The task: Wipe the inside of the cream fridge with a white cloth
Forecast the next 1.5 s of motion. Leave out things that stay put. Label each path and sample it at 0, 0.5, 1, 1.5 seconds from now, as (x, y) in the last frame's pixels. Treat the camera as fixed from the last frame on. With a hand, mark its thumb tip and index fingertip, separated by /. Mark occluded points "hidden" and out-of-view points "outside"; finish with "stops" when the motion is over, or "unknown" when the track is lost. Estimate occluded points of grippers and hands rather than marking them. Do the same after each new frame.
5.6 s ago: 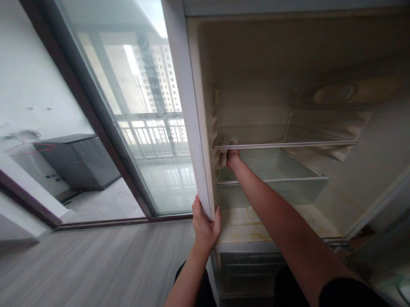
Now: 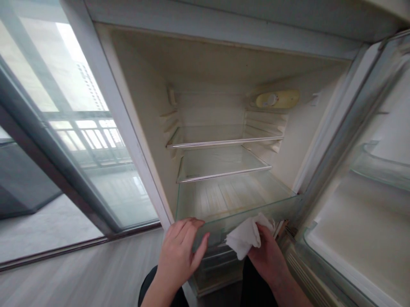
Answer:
white cloth: (247, 235) (252, 254) (246, 246) (241, 265)
left hand: (204, 234)/(205, 224) (251, 294)/(248, 251) (233, 266)/(240, 260) (234, 262)/(231, 267)

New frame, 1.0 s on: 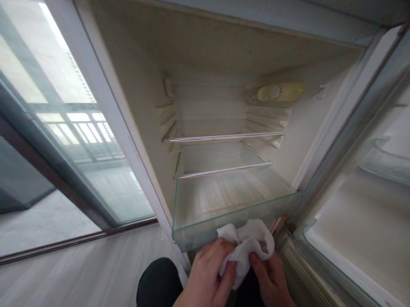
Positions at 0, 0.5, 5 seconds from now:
white cloth: (246, 245) (241, 264) hidden
clear plastic crisper drawer: (231, 205) (231, 205) (228, 193)
left hand: (234, 265)/(240, 259) (234, 261)/(231, 266) (180, 226)/(183, 210)
right hand: (250, 260)/(252, 246) (247, 264)/(242, 251) unknown

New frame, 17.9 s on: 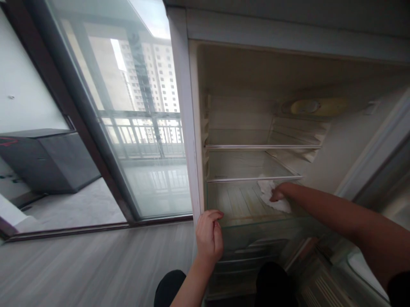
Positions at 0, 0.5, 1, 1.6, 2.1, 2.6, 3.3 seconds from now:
white cloth: hidden (220, 214) (236, 233) (275, 206) (245, 215) (231, 225) (229, 222)

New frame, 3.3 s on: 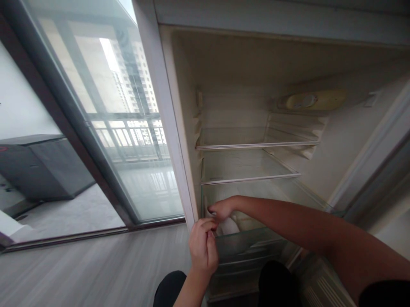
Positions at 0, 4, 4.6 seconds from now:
white cloth: (227, 225) (214, 205) (227, 211)
right hand: (215, 228)/(213, 220) (209, 204)/(207, 199) (233, 212)/(218, 200)

